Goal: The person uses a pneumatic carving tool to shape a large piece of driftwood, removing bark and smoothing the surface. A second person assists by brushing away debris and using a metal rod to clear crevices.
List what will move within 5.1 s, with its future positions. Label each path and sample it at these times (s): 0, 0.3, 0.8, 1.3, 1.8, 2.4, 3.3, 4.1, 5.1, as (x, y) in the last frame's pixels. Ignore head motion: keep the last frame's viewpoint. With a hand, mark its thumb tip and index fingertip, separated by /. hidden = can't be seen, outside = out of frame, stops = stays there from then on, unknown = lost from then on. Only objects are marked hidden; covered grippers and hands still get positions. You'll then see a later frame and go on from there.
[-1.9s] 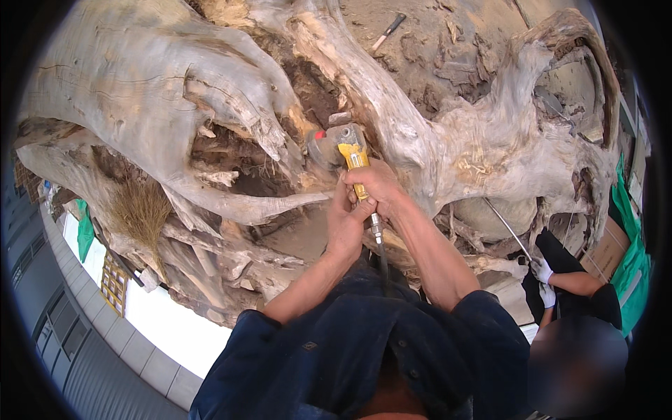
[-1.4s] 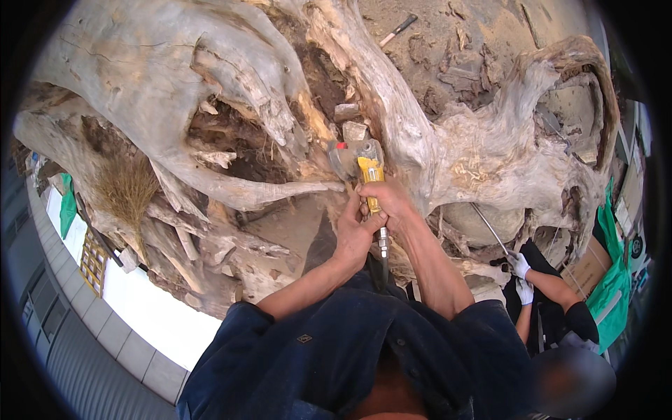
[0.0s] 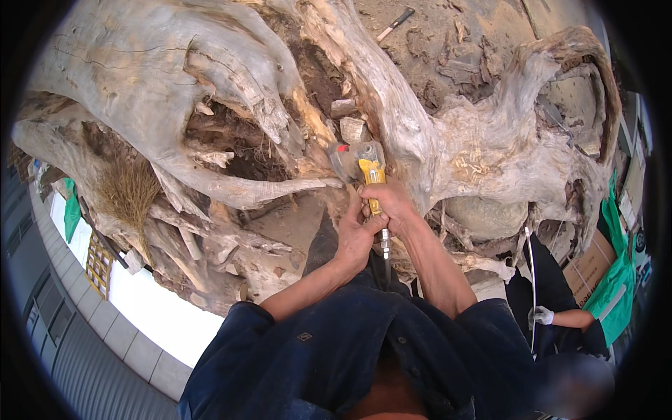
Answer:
yellow and grey pneumatic grinder: (370, 168) (361, 154) (362, 150) (371, 166) (372, 175) (370, 172) (359, 165) (383, 198) (435, 230)
left hand: (384, 212)/(374, 190) (377, 203)/(366, 179) (383, 196)/(373, 176) (389, 210)/(381, 192) (387, 221)/(377, 201) (384, 220)/(375, 198) (380, 213)/(368, 190) (394, 243)/(383, 220) (342, 214)/(350, 199)
right hand: (363, 191)/(361, 188) (355, 181)/(354, 177) (358, 175)/(357, 176) (365, 190)/(364, 189) (367, 199)/(366, 198) (364, 197)/(362, 193) (359, 191)/(356, 185) (380, 220)/(376, 214) (429, 250)/(433, 236)

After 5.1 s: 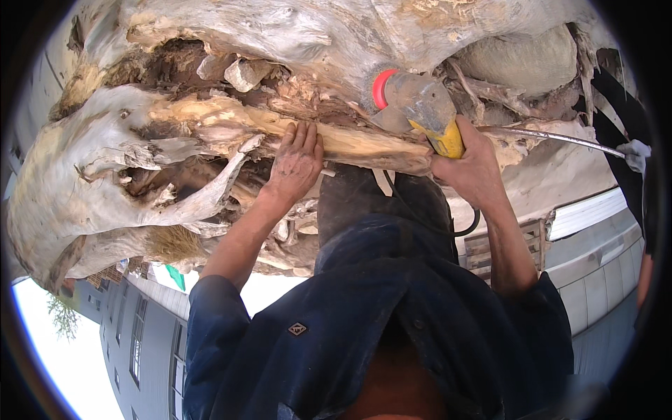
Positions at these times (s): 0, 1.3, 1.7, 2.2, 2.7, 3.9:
yellow and grey pneumatic grinder: (433, 120) (401, 142) (394, 141) (395, 140) (363, 135) (351, 125)
left hand: (314, 156)/(315, 134) (411, 139)/(437, 123) (399, 134)/(425, 120) (398, 131)/(425, 118) (369, 130)/(393, 110) (353, 121)/(377, 102)
right hand: (435, 154)/(434, 130) (427, 147)/(420, 136) (420, 141)/(416, 131) (426, 140)/(414, 129) (393, 134)/(384, 125) (382, 123)/(375, 113)

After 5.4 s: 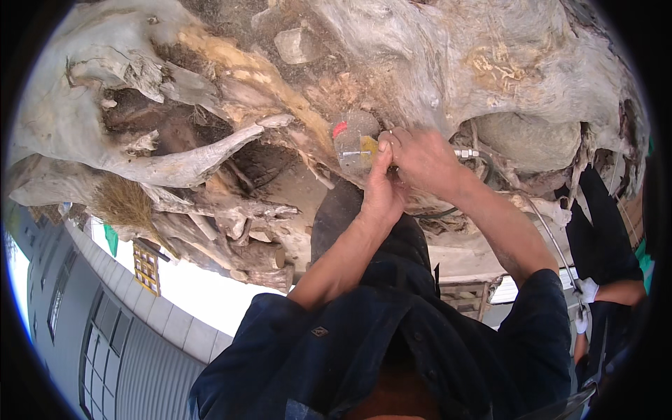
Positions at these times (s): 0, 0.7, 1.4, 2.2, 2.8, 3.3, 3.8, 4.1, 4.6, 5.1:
yellow and grey pneumatic grinder: (366, 146) (368, 150) (361, 144) (359, 126) (357, 135) (361, 142) (371, 152) (360, 142) (355, 135) (342, 115)
left hand: (376, 140)/(400, 134) (378, 147)/(398, 141) (373, 141)/(395, 135) (371, 126)/(392, 118) (376, 136)/(382, 126) (377, 142)/(393, 134) (388, 154)/(401, 143) (380, 142)/(393, 131) (373, 134)/(387, 124) (360, 116)/(373, 107)
right hand: (395, 158)/(391, 142) (392, 159)/(391, 148) (388, 159)/(386, 143) (387, 143)/(384, 129) (388, 151)/(382, 134) (393, 157)/(387, 141) (402, 166)/(395, 150) (392, 153)/(385, 137) (388, 147)/(381, 130) (377, 132)/(370, 115)

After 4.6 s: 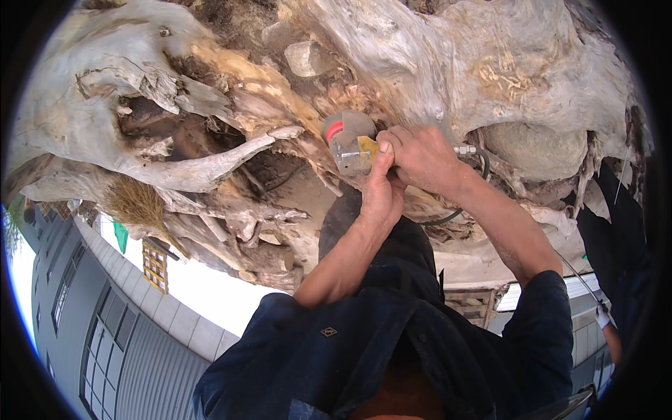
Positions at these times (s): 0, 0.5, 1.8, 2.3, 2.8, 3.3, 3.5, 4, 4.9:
yellow and grey pneumatic grinder: (362, 146) (350, 127) (360, 135) (364, 144) (369, 154) (377, 157) (367, 156) (372, 164) (357, 138)
left hand: (379, 146)/(394, 136) (366, 129)/(380, 119) (373, 134)/(386, 125) (377, 141)/(393, 133) (381, 151)/(397, 144) (385, 156)/(402, 148) (383, 158)/(400, 149) (378, 165)/(397, 155) (369, 144)/(383, 131)
right hand: (394, 159)/(387, 142) (383, 144)/(376, 127) (387, 147)/(380, 130) (393, 155)/(386, 139) (398, 167)/(393, 152) (400, 171)/(400, 158) (395, 171)/(396, 159) (395, 174)/(396, 166) (383, 151)/(384, 143)

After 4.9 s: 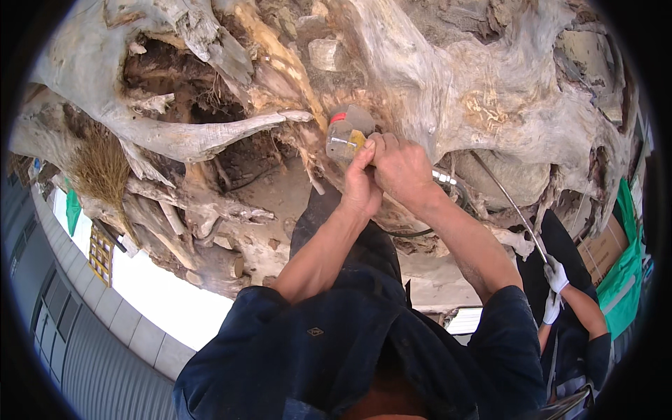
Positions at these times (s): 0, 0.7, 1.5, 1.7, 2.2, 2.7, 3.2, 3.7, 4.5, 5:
yellow and grey pneumatic grinder: (355, 138) (362, 154) (357, 137) (361, 150) (367, 155) (386, 177) (371, 167) (371, 165) (362, 156) (373, 173)
left hand: (367, 144)/(378, 137) (374, 159)/(385, 151) (369, 144)/(381, 138) (374, 153)/(384, 147) (381, 160)/(392, 154) (402, 181)/(417, 177) (383, 168)/(398, 163) (381, 170)/(396, 164) (374, 160)/(388, 153) (382, 175)/(397, 171)
right hand: (377, 154)/(379, 147) (386, 172)/(382, 156) (383, 159)/(379, 143) (385, 167)/(382, 154) (391, 171)/(390, 161) (411, 191)/(409, 180) (391, 178)/(392, 170) (393, 181)/(392, 170) (385, 170)/(385, 159) (393, 186)/(394, 178)

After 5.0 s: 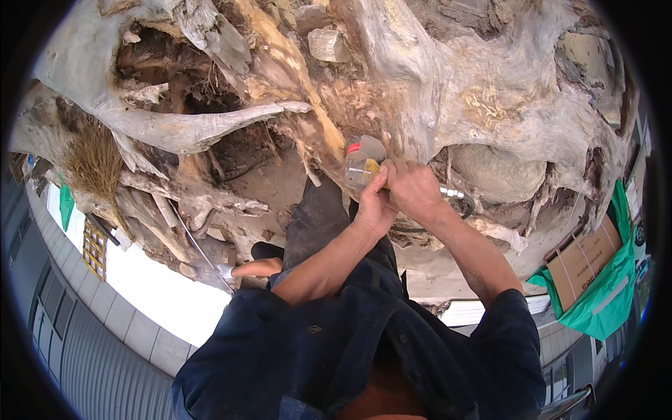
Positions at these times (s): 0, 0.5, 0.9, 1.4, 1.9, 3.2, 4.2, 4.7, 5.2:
yellow and grey pneumatic grinder: (371, 166) (380, 163) (370, 162) (379, 161) (370, 160) (370, 162) (368, 160) (368, 157) (359, 140)
left hand: (380, 168)/(395, 164) (393, 169)/(407, 164) (380, 163)/(394, 157) (391, 170)/(405, 164) (381, 165)/(394, 160) (380, 163)/(393, 159) (377, 161)/(391, 156) (377, 161)/(390, 156) (369, 146)/(381, 140)
right hand: (391, 179)/(392, 171) (402, 179)/(402, 169) (391, 174)/(392, 166) (400, 177)/(401, 169) (391, 175)/(391, 166) (391, 177)/(392, 168) (389, 175)/(390, 167) (390, 174)/(390, 162) (381, 159)/(381, 147)

